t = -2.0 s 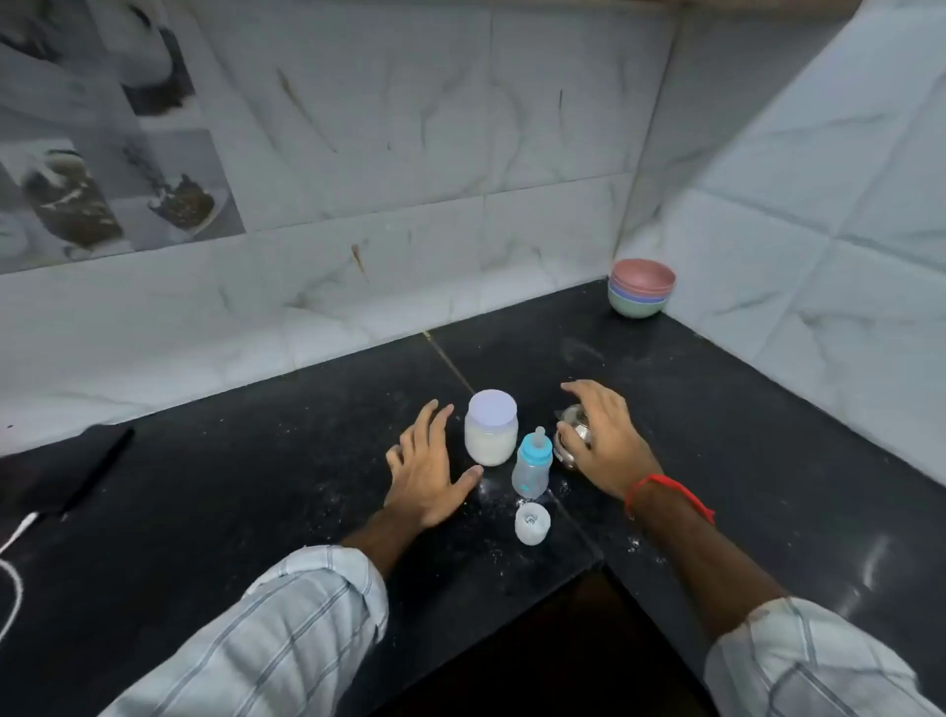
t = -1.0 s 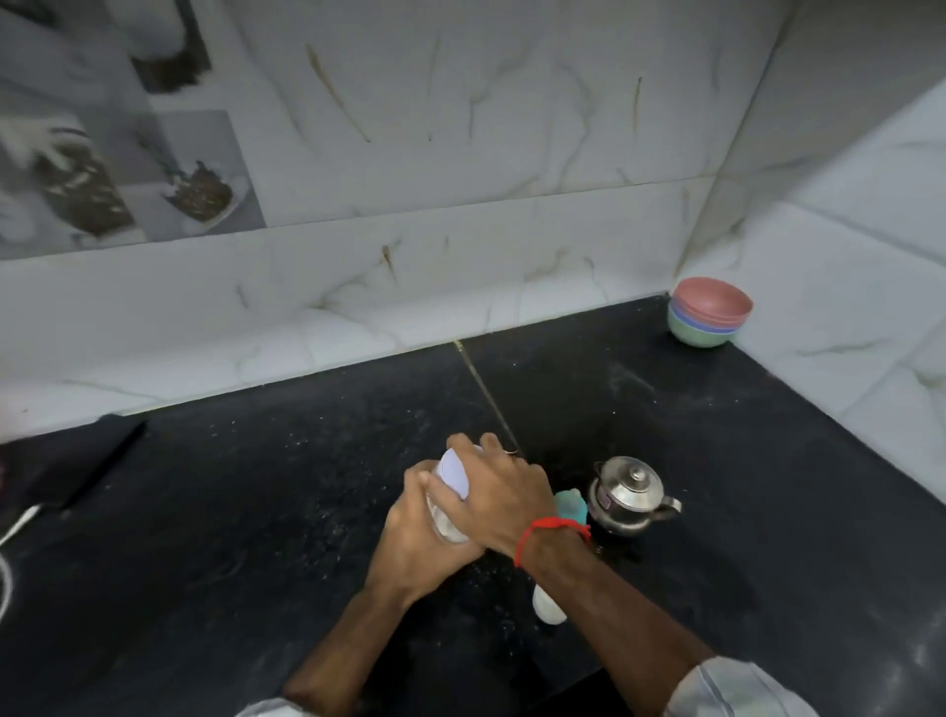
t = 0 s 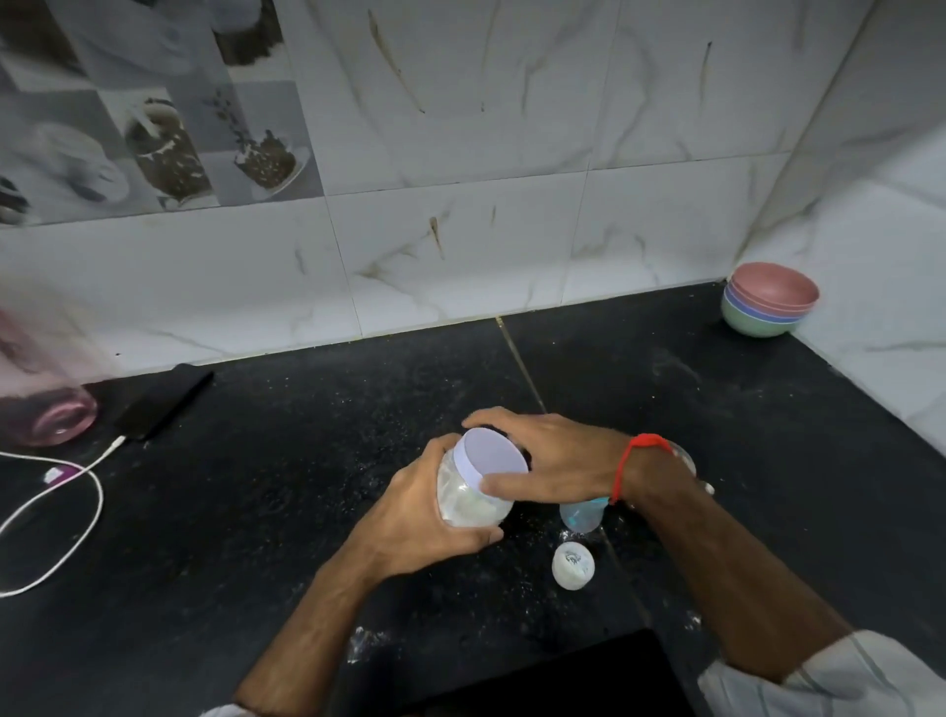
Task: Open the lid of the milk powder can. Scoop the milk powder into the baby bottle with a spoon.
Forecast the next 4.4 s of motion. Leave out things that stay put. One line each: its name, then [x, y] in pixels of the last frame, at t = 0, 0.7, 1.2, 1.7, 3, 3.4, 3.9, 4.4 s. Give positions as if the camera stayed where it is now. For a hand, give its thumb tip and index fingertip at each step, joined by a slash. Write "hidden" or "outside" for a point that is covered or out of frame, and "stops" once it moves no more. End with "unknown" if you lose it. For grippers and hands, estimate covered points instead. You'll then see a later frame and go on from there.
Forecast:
clear milk powder jar: [473, 495] [364, 473] [405, 502] [475, 520] [509, 523] [483, 525] [480, 520] [489, 531]
lavender jar lid: [491, 458] [461, 523] [451, 550] stops
small pale green spoon: hidden [381, 455] [424, 486] [495, 498] [568, 511] [601, 550] [592, 579] [600, 562]
left hand: [501, 539]/[469, 437] [401, 517]/[357, 436] [435, 555]/[401, 455] [504, 576]/[475, 462] [529, 582]/[504, 473] [506, 582]/[474, 476] [504, 576]/[471, 471] [512, 593]/[484, 482]
right hand: [481, 486]/[462, 422] [450, 549]/[479, 528] [460, 478]/[457, 474] [491, 506]/[496, 504] [591, 518]/[590, 531] [613, 565]/[615, 574] [604, 582]/[605, 592] [611, 576]/[611, 580]

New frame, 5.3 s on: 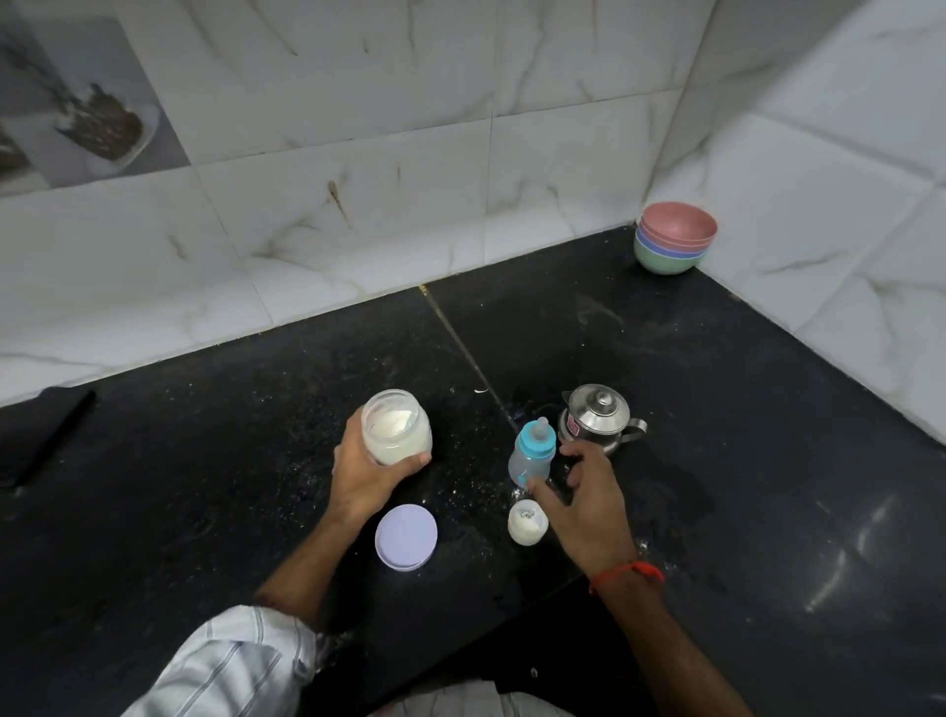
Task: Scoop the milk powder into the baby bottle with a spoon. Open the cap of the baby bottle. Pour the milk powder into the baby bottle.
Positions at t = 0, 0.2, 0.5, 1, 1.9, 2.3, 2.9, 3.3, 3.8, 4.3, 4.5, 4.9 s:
small translucent cup-shaped cover: [528, 522] [528, 522] [528, 522] [528, 522] [528, 522] [528, 522] [543, 490] [533, 457] [542, 435] [546, 426] [546, 426] [551, 416]
translucent baby bottle: [529, 464] [529, 464] [516, 455] [492, 545] [462, 537] [453, 546] [469, 537] [502, 513] [516, 499] [526, 482] [528, 481] [530, 476]
blue bottle cap with nipple: [538, 438] [538, 438] [532, 428] [517, 494] [576, 506] stops
left hand: [431, 460]/[385, 405] [444, 461]/[383, 398] [495, 503]/[414, 417] [511, 561]/[515, 516] [494, 565]/[472, 525] [491, 569]/[463, 530] [495, 561]/[474, 518] [531, 534]/[506, 481] [550, 515]/[527, 458] [561, 499]/[526, 441] [563, 497]/[529, 438] [566, 491]/[530, 432]
right hand: [531, 487]/[557, 453] [518, 469]/[556, 419] [505, 446]/[529, 416] [473, 506]/[481, 487] [557, 527]/[567, 496] [557, 511]/[573, 458] [534, 515]/[542, 463] [549, 493]/[507, 447] [556, 465]/[513, 443] [569, 451]/[531, 438] [571, 454]/[532, 438] [572, 449]/[539, 430]

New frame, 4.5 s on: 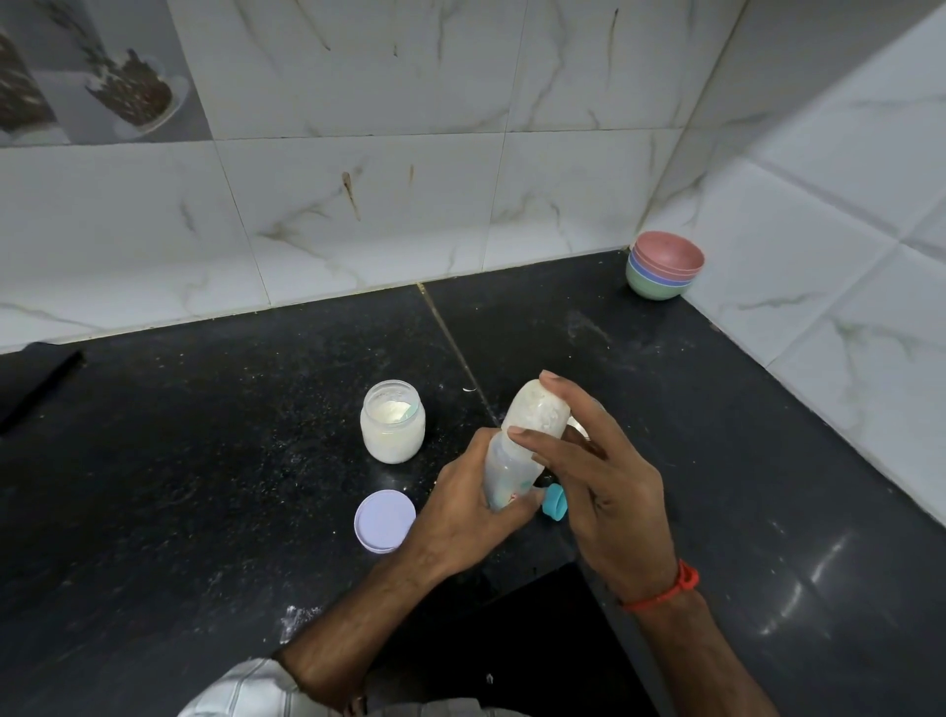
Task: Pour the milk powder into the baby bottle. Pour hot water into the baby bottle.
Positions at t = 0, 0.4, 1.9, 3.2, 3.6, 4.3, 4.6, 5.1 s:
small translucent cup-shaped cover: [537, 412] [542, 404] [553, 405] [494, 481] hidden hidden hidden hidden
translucent baby bottle: [511, 470] [514, 466] [514, 468] [458, 489] [482, 479] [506, 465] [511, 469] [513, 480]
small steel teapot: [576, 430] [576, 430] [576, 430] [576, 430] [594, 425] [655, 405] [656, 417] [626, 426]
left hand: [543, 488]/[515, 430] [546, 483]/[517, 425] [547, 485]/[521, 437] [493, 504]/[462, 456] [511, 496]/[488, 449] [532, 485]/[516, 439] [538, 490]/[516, 440] [537, 501]/[520, 449]
right hand: [556, 444]/[522, 425] [557, 441]/[529, 418] [560, 439]/[544, 418] [620, 419]/[624, 424] [607, 419]/[612, 439] [670, 383]/[673, 401] [658, 381]/[659, 404] [607, 393]/[629, 408]

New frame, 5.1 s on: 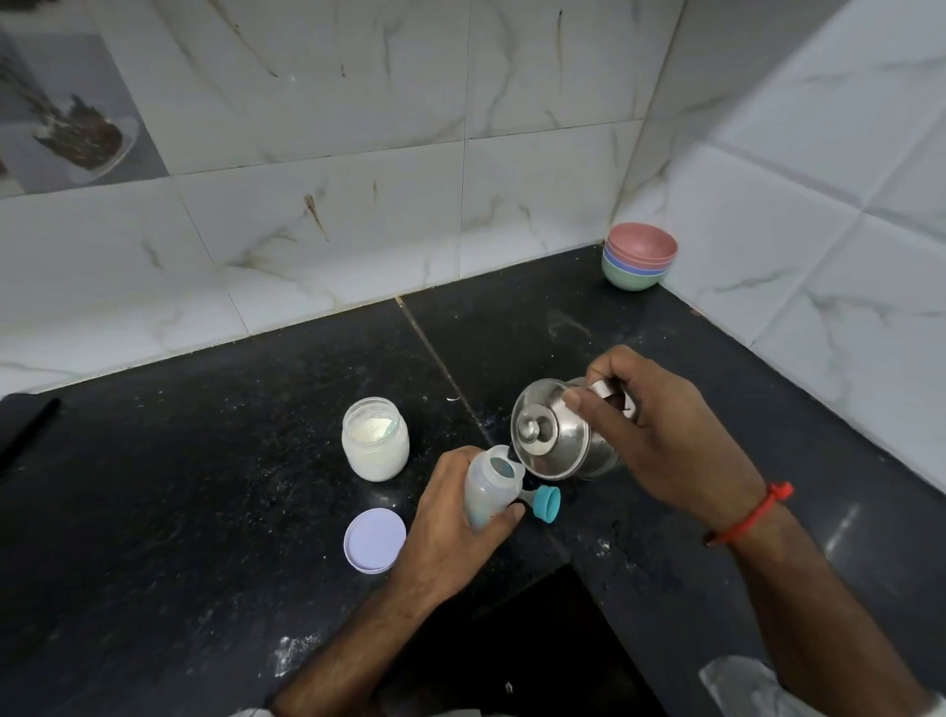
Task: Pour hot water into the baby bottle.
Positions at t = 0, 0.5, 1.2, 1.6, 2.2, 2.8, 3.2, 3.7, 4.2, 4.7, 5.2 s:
translucent baby bottle: [492, 488] [492, 489] [493, 491] [491, 492] [491, 492] [496, 493] [495, 494] [495, 493] [495, 497] [491, 489] [472, 485]
small steel teapot: [565, 429] [558, 425] [560, 412] [558, 410] [555, 406] [554, 407] [552, 404] [549, 398] [547, 397] [560, 419] [584, 430]
left hand: [519, 507]/[496, 456] [520, 507]/[497, 459] [518, 511]/[494, 460] [517, 512]/[491, 463] [517, 513]/[493, 463] [520, 514]/[498, 465] [520, 514]/[496, 467] [518, 515]/[496, 467] [519, 516]/[495, 466] [519, 509]/[496, 460] [512, 503]/[479, 465]
right hand: [569, 393]/[592, 405] [565, 390]/[583, 397] [561, 378]/[585, 383] [561, 377]/[582, 381] [560, 376]/[576, 377] [556, 382]/[574, 381] [552, 381]/[569, 382] [553, 384]/[567, 381] [554, 385]/[573, 380] [569, 391]/[585, 396] [622, 410]/[628, 420]

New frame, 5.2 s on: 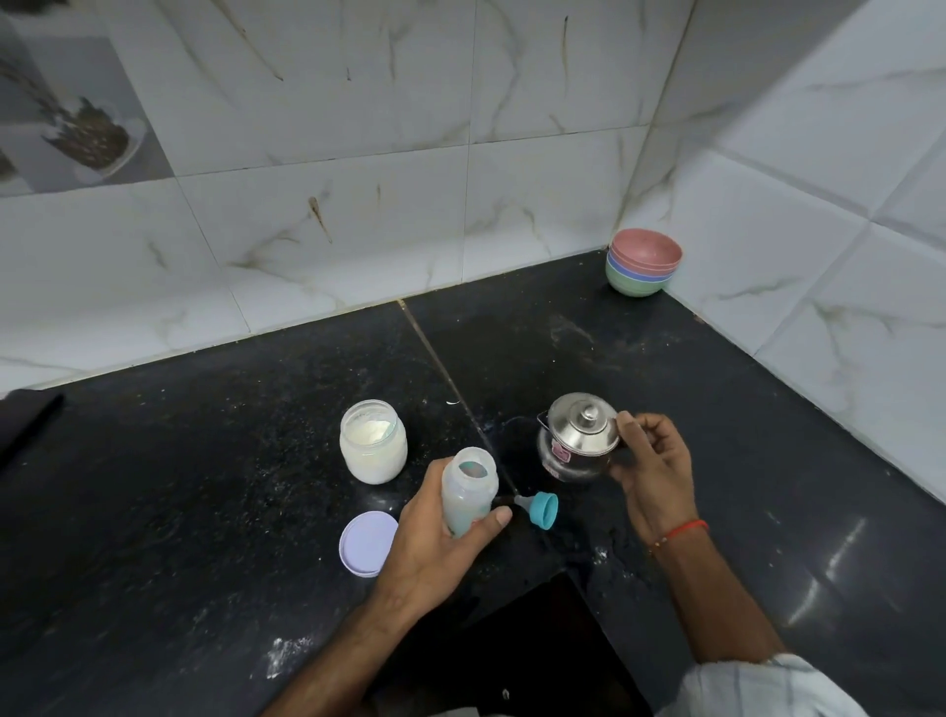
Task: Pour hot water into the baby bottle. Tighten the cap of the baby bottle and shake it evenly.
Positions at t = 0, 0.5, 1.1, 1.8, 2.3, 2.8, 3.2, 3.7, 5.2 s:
translucent baby bottle: [467, 491] [433, 500] [454, 508] [467, 501] [476, 477] [475, 469] [512, 514] [529, 516] [507, 460]
blue bottle cap with nipple: [540, 509] [540, 509] [542, 498] [493, 446] [510, 434] [502, 425] [551, 470] [567, 472] [568, 413]
small steel teapot: [579, 438] [583, 458] [589, 450] stops
left hand: [507, 510]/[475, 470] [469, 512]/[441, 484] [492, 525]/[457, 483] [504, 516]/[479, 465] [517, 491]/[501, 438] [515, 483]/[496, 429] [547, 541]/[548, 490] [550, 550]/[572, 478] [430, 450]/[397, 388]
right hand: [621, 417]/[626, 428] [615, 449]/[621, 460] [522, 541]/[519, 507] [491, 452]/[499, 431] [485, 439]/[501, 407] [502, 455]/[525, 380] [503, 479]/[521, 373] [503, 482]/[485, 422] [534, 431]/[573, 360]

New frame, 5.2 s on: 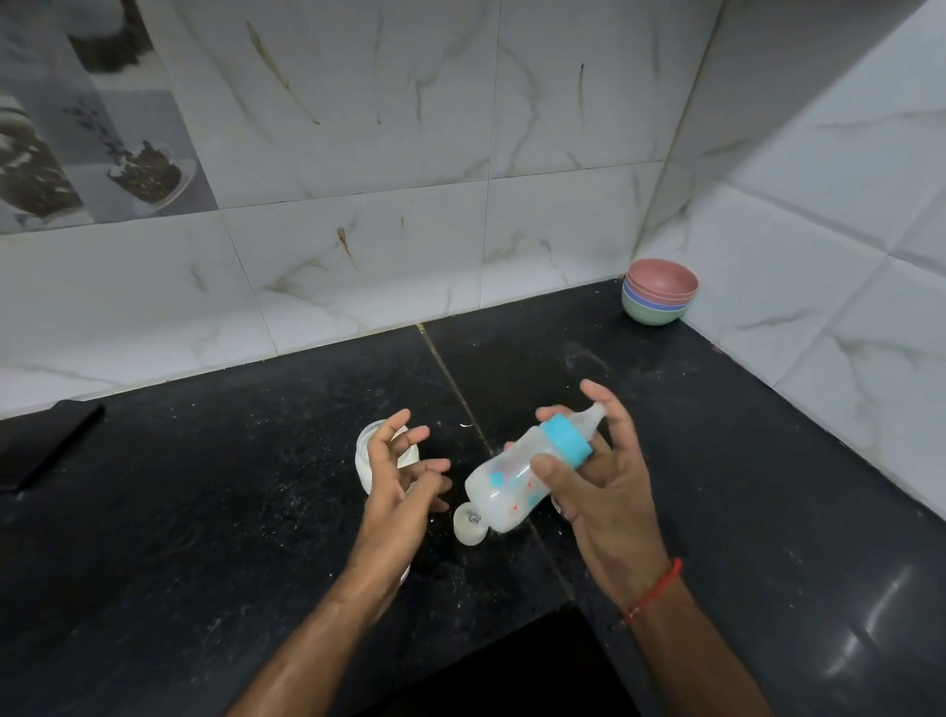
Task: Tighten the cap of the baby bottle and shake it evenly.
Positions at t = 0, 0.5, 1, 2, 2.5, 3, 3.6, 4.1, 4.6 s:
translucent baby bottle: [513, 480] [557, 435] [594, 411] [533, 468] [552, 447] [614, 405] [533, 453] [514, 482] [551, 443]
blue bottle cap with nipple: [571, 436] [624, 409] [656, 407] [587, 420] [615, 406] [673, 408] [586, 412] [560, 428] [621, 415]
left hand: [440, 469]/[410, 408] [436, 481]/[439, 431] [444, 474]/[451, 429] [452, 444]/[455, 412] [458, 452]/[463, 420] [452, 445]/[458, 412] [494, 429]/[514, 434] [489, 428]/[523, 456] [457, 415]/[477, 420]
right hand: [539, 453]/[580, 386] [597, 412]/[639, 375] [625, 403]/[657, 376] [570, 423]/[601, 376] [603, 403]/[626, 370] [654, 391]/[664, 376] [556, 429]/[602, 363] [511, 458]/[579, 370] [562, 434]/[655, 366]

